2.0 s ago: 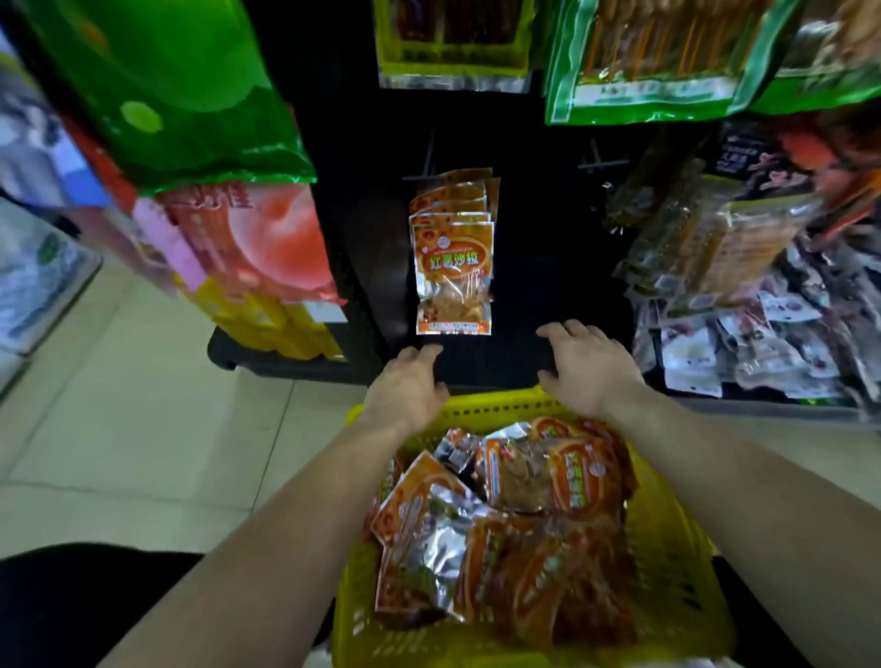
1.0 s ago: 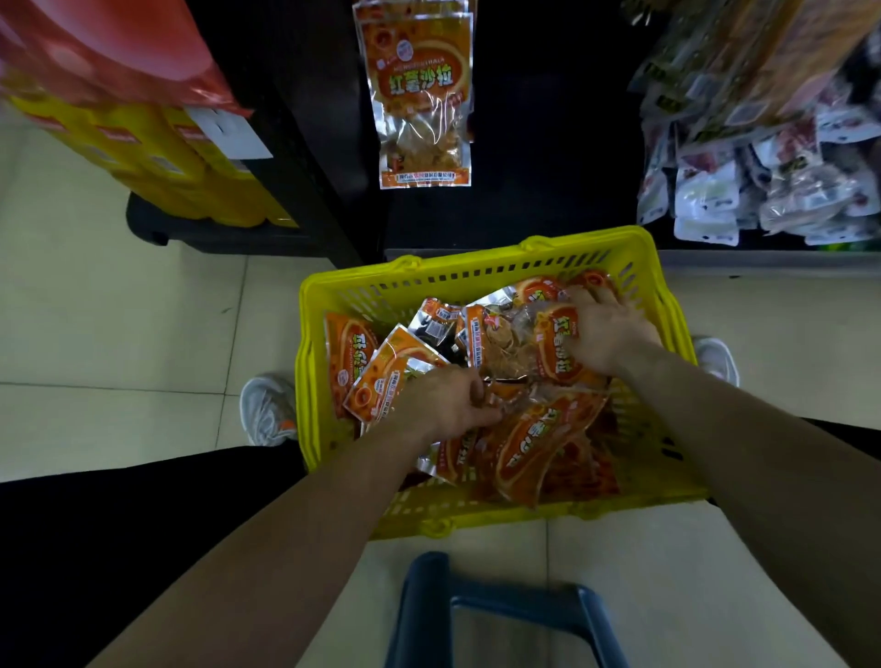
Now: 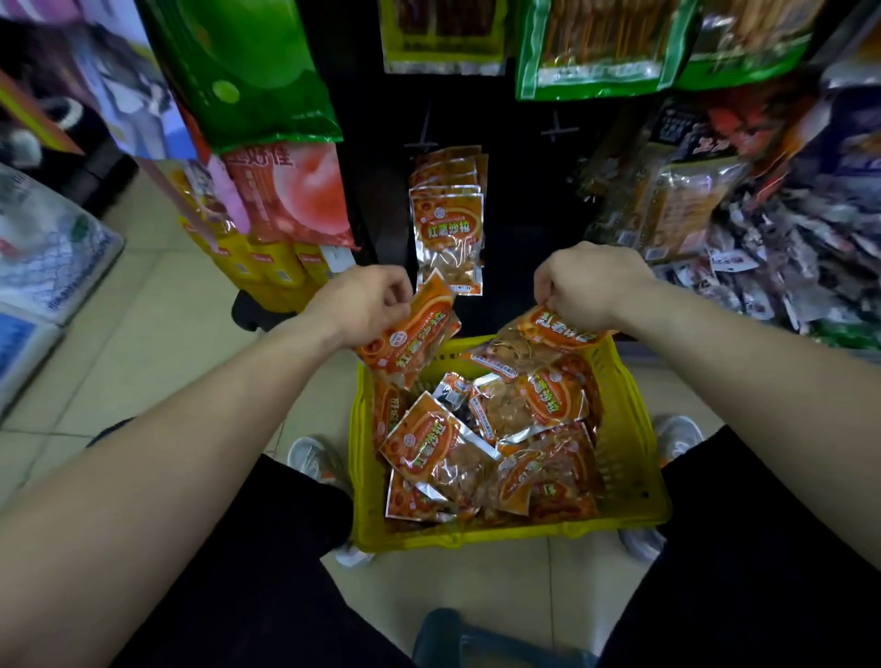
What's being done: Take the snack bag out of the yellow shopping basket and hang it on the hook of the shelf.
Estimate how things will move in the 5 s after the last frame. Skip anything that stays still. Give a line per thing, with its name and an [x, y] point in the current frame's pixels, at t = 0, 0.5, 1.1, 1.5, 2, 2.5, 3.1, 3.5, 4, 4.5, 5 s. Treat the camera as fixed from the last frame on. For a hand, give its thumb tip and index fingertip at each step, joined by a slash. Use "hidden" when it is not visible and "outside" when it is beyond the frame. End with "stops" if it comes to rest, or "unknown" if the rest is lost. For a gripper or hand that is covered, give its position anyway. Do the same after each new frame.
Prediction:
orange snack bag: [537, 340] [522, 330] [506, 325] [505, 328] [486, 288] [485, 295] [481, 294] [480, 274] [481, 280] [480, 297] [488, 312]
orange snack bag: [410, 335] [441, 304] [447, 303] [446, 303] hidden hidden hidden hidden hidden hidden hidden
left hand: [408, 309]/[406, 307] [446, 266]/[452, 261] [479, 273]/[484, 268] [489, 269]/[489, 267] [455, 253]/[474, 245] [465, 250]/[468, 244] [446, 247]/[465, 227] [451, 252]/[467, 224] [458, 239]/[466, 231] [463, 249]/[470, 243] [481, 273]/[482, 269]
right hand: [561, 293]/[541, 302] [504, 284]/[497, 252] [480, 290]/[519, 271] [470, 295]/[518, 271] [493, 268]/[500, 259] [496, 251]/[518, 246] [511, 231]/[521, 238] [512, 235]/[521, 235] [512, 237]/[518, 237] [516, 244]/[523, 253] [491, 279]/[496, 279]

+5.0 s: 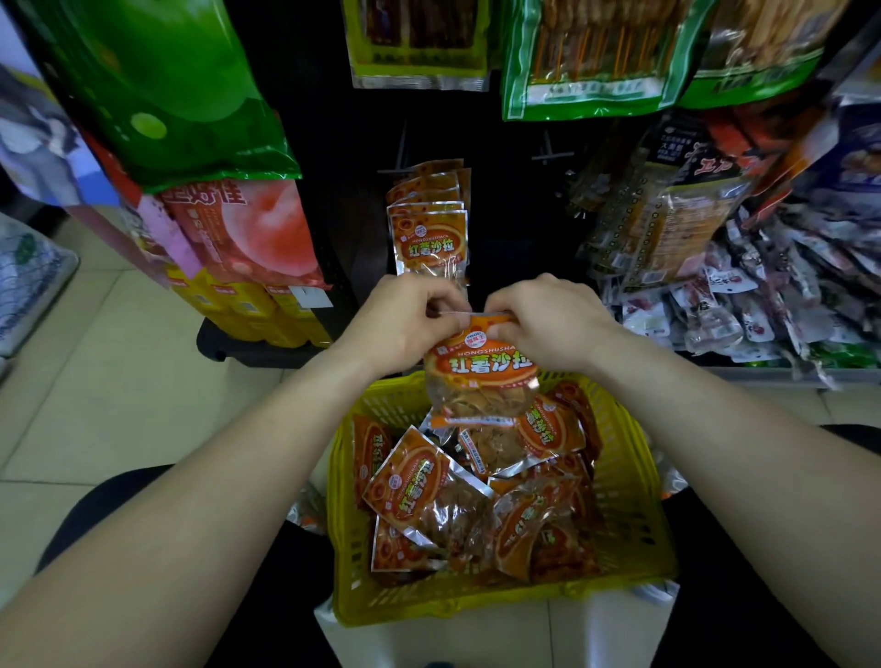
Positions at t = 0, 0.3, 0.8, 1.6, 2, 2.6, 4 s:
orange snack bag: [479, 369] [476, 344] [436, 259] [415, 243] [417, 245] [420, 243] [424, 281]
left hand: [469, 319]/[470, 316] [425, 348]/[420, 330] [412, 342]/[416, 336] [439, 321]/[440, 294] [434, 317]/[437, 304] [443, 325]/[440, 298] [431, 394]/[425, 368]
right hand: [480, 325]/[486, 325] [522, 296]/[525, 297] [477, 241]/[477, 233] [426, 238]/[423, 227] unknown

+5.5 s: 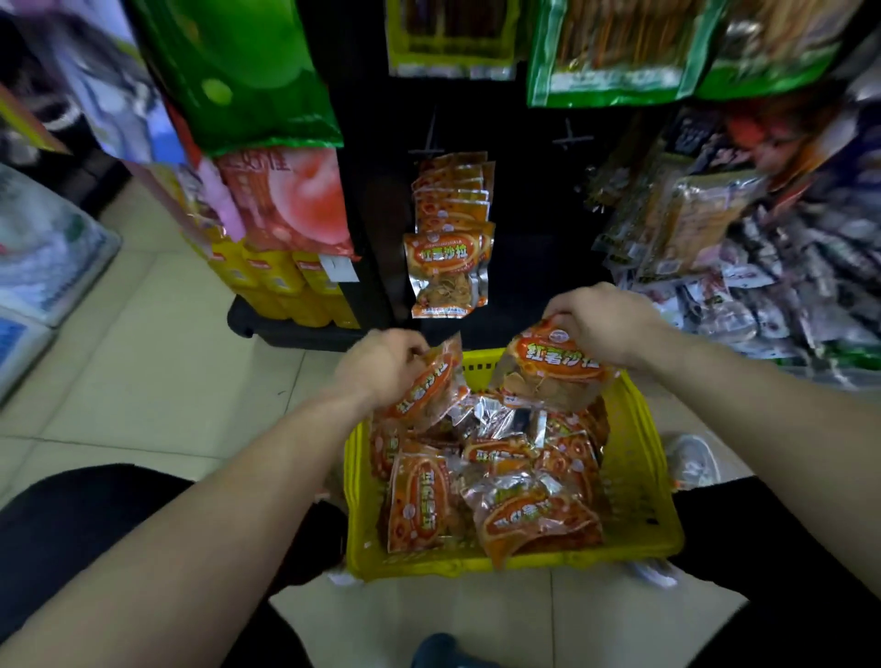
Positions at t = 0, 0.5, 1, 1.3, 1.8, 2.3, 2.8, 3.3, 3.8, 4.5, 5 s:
orange snack bag: [551, 366] [534, 340] [530, 341] [519, 343] [499, 345] [523, 322] [503, 318] [497, 332] [478, 335] [449, 291] [439, 277]
orange snack bag: [427, 388] [441, 342] [448, 332] hidden hidden hidden hidden hidden hidden hidden hidden
left hand: [422, 360]/[428, 358] [461, 287]/[467, 283] [481, 280]/[489, 272] [495, 267]/[505, 274] [479, 273]/[483, 274] [474, 281]/[494, 259] [473, 270]/[486, 254] [477, 275]/[489, 258] [464, 284]/[467, 263] [438, 329]/[438, 315] [446, 313]/[439, 296]
right hand: [552, 313]/[538, 316] [539, 251]/[543, 254] [516, 271]/[533, 250] [505, 276]/[532, 284] [508, 299]/[519, 282] [517, 248]/[546, 267] [521, 256]/[526, 263] [521, 261]/[529, 278] [488, 291]/[487, 282] [456, 264]/[453, 249] [444, 253]/[440, 240]

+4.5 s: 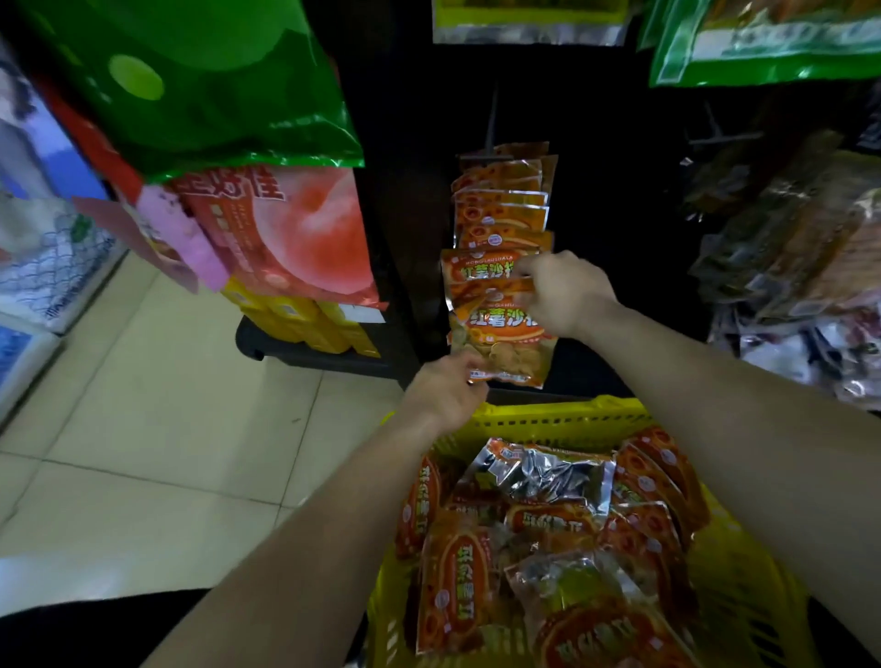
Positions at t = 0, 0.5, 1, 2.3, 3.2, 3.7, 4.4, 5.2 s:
orange snack bag: [501, 335] [484, 306] [483, 305] [482, 270] stops
orange snack bag: hidden hidden hidden hidden [568, 465] [560, 456] [700, 484] [619, 460]
orange snack bag: hidden hidden hidden hidden [480, 551] [459, 526] [443, 474] [542, 386]
left hand: [485, 381]/[484, 359] [491, 348]/[481, 324] [486, 362]/[478, 331] [471, 522]/[469, 511] [455, 483]/[452, 484] [453, 466]/[468, 470] [431, 376]/[459, 379] [573, 340]/[589, 341]
right hand: [510, 297]/[506, 275] [492, 275]/[487, 257] [507, 292]/[515, 244] [597, 574]/[599, 592] [595, 465]/[600, 464] [596, 453]/[592, 449] [742, 437]/[711, 427] [650, 404]/[653, 384]

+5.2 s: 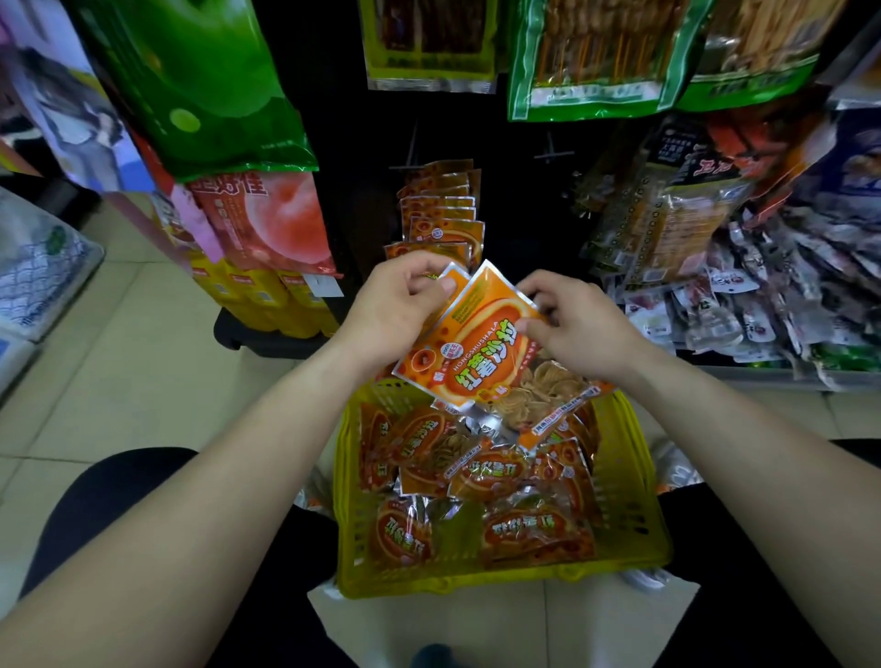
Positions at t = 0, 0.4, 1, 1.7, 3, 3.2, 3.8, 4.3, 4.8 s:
orange snack bag: [496, 358] [515, 338] [497, 339] [497, 389] [438, 309] [427, 308] stops
orange snack bag: [438, 306] [456, 271] hidden hidden hidden hidden hidden hidden hidden
left hand: [453, 274]/[465, 276] [453, 318]/[442, 305] [446, 303]/[467, 289] [484, 344]/[502, 341] [390, 354]/[388, 342] [404, 356]/[404, 343] [431, 340]/[437, 332] [429, 333]/[437, 332] [428, 327]/[433, 326]
right hand: [512, 320]/[512, 306] [536, 299]/[543, 296] [525, 306]/[552, 317] [493, 356]/[506, 349] [434, 281]/[437, 272] [426, 283]/[427, 275] [423, 281]/[419, 275] [421, 284]/[420, 279] [431, 292]/[435, 275]

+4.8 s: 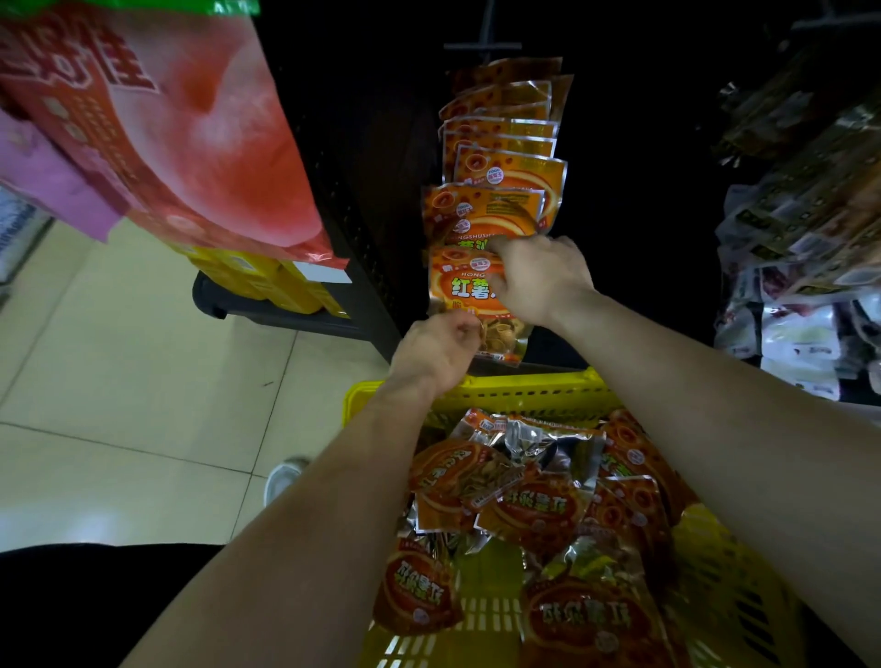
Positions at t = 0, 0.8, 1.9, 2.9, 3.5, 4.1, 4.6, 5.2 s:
orange snack bag: hidden hidden [589, 609] [608, 619] [598, 572] [599, 562] [588, 562] [740, 366]
orange snack bag: [454, 482] [454, 482] [494, 514] [552, 543] [549, 507] hidden hidden hidden
left hand: [475, 325]/[481, 322] [466, 335]/[460, 305] [485, 492]/[493, 484] [555, 528]/[556, 534] [575, 532]/[572, 512] [556, 503]/[558, 496] [560, 490]/[571, 512] [567, 372]/[562, 344]
right hand: [484, 275]/[490, 247] [530, 288]/[547, 247] [611, 587]/[619, 565] [612, 564]/[607, 555] [609, 512]/[628, 499] [635, 497]/[670, 525] [606, 522]/[621, 512] [804, 290]/[787, 270]

